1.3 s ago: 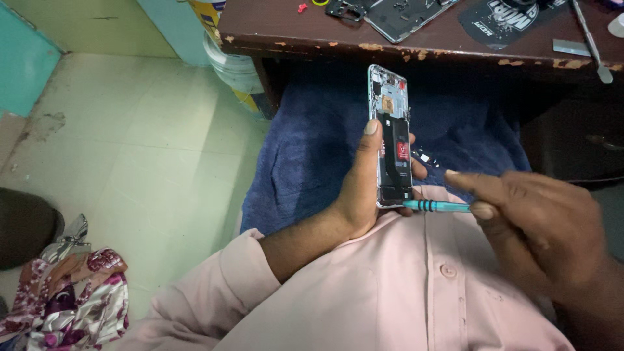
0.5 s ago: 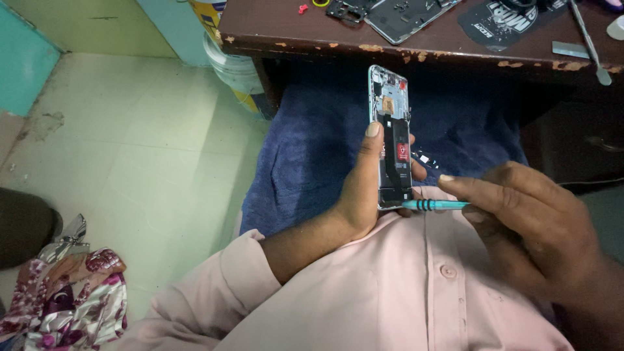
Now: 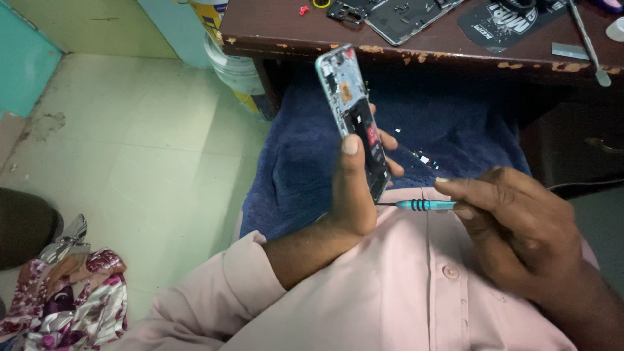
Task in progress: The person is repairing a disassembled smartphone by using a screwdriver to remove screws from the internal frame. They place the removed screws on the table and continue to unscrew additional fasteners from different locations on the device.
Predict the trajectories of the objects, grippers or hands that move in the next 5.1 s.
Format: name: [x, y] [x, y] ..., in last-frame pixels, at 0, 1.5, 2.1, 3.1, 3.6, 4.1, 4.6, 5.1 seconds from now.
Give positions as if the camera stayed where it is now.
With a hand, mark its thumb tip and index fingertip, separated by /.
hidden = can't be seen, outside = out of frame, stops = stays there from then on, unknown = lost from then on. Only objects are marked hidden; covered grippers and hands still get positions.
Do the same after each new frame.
opened smartphone with exposed battery: [355, 123] [341, 121] [353, 131] [347, 134] [346, 134] [343, 129] [355, 134] [369, 136]
teal precision screwdriver: [437, 205] [442, 193] outside hidden hidden [478, 65] [487, 164] [461, 178]
left hand: [347, 143]/[372, 112] [336, 142]/[354, 106] [330, 124]/[376, 117] [321, 128]/[369, 125] [321, 128]/[368, 124] [311, 126]/[368, 114] [320, 131]/[386, 109] [345, 146]/[403, 113]
right hand: [456, 206]/[443, 181] [450, 196]/[456, 158] [421, 4]/outside [400, 5]/outside outside [444, 68]/[445, 71] [456, 171]/[450, 164] [430, 186]/[423, 179]

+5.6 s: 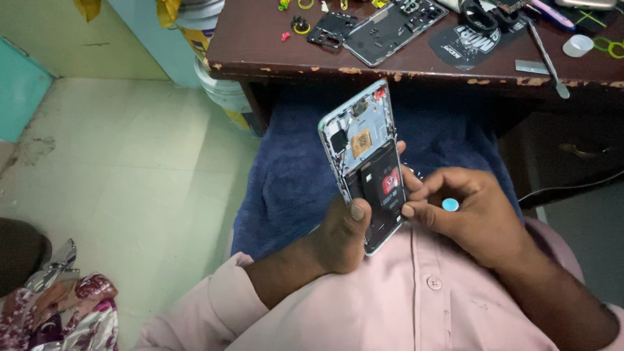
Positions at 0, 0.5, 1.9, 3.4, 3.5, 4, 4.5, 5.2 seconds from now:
opened smartphone with exposed battery: [368, 166] [346, 152] [342, 153] [352, 156] stops
teal precision screwdriver: [449, 205] [455, 179] [453, 197] [443, 199] [440, 195] [440, 199] [439, 194] [435, 195]
left hand: [357, 211]/[407, 165] [313, 148]/[373, 131] [317, 151]/[373, 134] [333, 155]/[380, 143] [332, 154]/[380, 142] [332, 153]/[379, 142] [330, 153]/[379, 143] [328, 153]/[374, 144]
right hand: [409, 211]/[410, 204] [432, 174]/[429, 173] [451, 189]/[493, 181] [453, 197]/[446, 168] [466, 201]/[445, 158] [455, 201]/[439, 170] [463, 198]/[441, 163] [444, 199]/[427, 164]

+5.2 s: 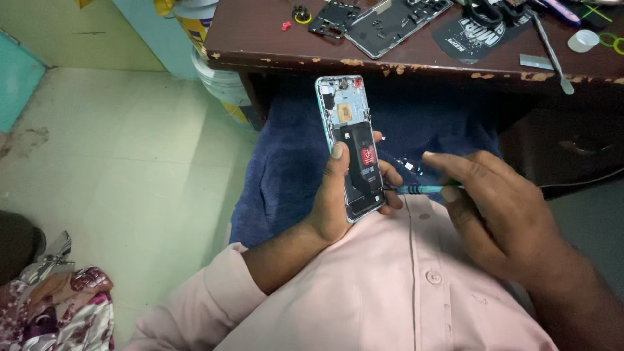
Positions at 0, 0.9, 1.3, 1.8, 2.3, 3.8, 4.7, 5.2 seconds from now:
opened smartphone with exposed battery: [351, 147] [348, 147] [344, 144] [343, 144] [344, 142] [344, 151] [339, 150] [339, 150]
left hand: [331, 145]/[377, 137] [334, 147]/[371, 134] [336, 152]/[362, 130] [336, 152]/[361, 129] [342, 153]/[361, 128] [329, 144]/[372, 138] [323, 143]/[365, 137] [324, 144]/[365, 139]
right hand: [448, 193]/[431, 157] [441, 182]/[431, 164] [439, 176]/[431, 159] [440, 172]/[433, 161] [441, 170]/[435, 155] [369, 31]/[368, 19] [373, 17]/[366, 7] [378, 18]/[384, 9]

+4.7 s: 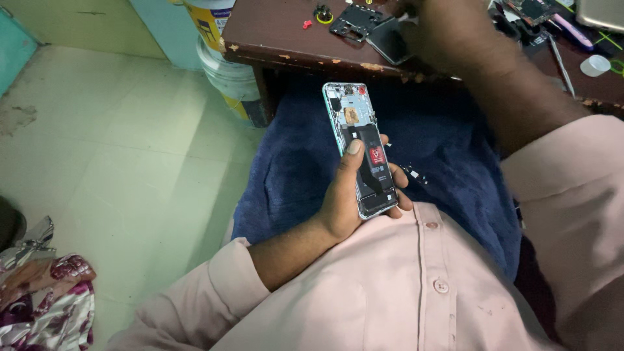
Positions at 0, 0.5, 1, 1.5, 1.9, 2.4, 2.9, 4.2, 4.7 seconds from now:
opened smartphone with exposed battery: [361, 149] [361, 150] [362, 150] [361, 149] [367, 147] [371, 148] [380, 148] stops
teal precision screwdriver: hidden hidden hidden hidden [419, 191] [406, 205] [410, 186] [452, 194] [440, 207]
left hand: [349, 141]/[386, 140] [350, 142]/[386, 141] [351, 142]/[386, 142] [350, 140]/[386, 142] [345, 138]/[391, 145] [355, 141]/[396, 151] [375, 154]/[399, 162] [346, 138]/[412, 160] [349, 140]/[403, 147]
right hand: [403, 23]/[396, 12] [404, 25]/[410, 17] [408, 17]/[416, 15] unknown

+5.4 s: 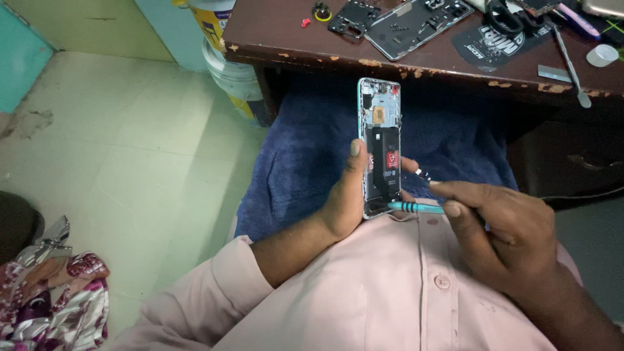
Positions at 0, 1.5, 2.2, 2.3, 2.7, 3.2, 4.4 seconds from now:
opened smartphone with exposed battery: [380, 146] [374, 145] [377, 145] [380, 145] [389, 139] [388, 129] [390, 142]
teal precision screwdriver: [434, 209] [427, 205] [415, 214] [408, 217] [398, 216] [423, 220] [396, 211]
left hand: [350, 143]/[403, 152] [351, 141]/[394, 151] [357, 147]/[389, 147] [359, 151]/[387, 139] [363, 159]/[385, 124] [376, 164]/[380, 116] [373, 148]/[390, 137]
right hand: [448, 204]/[439, 185] [441, 212]/[426, 176] [426, 239]/[430, 223] [421, 242]/[423, 223] [413, 240]/[407, 221] [412, 232]/[408, 218] [409, 231]/[398, 205]

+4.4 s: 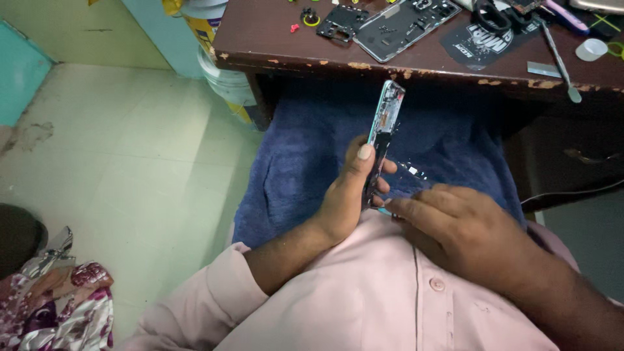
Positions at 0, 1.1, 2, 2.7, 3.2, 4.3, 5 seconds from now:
opened smartphone with exposed battery: [380, 142] [364, 134] [347, 141] [345, 145] [346, 145] [350, 144] [386, 140]
teal precision screwdriver: [388, 212] [408, 214] [411, 172] [399, 4] [392, 14] [398, 1] [501, 186]
left hand: [363, 149]/[381, 137] [356, 160]/[362, 123] [322, 140]/[365, 140] [320, 143]/[362, 142] [324, 144]/[364, 148] [328, 144]/[366, 148] [342, 134]/[402, 134]
right hand: [402, 232]/[389, 205] [392, 223]/[389, 218] [419, 189]/[405, 161] [388, 19]/[396, 0] [382, 30]/[392, 7] [392, 11]/outside [463, 194]/[462, 194]

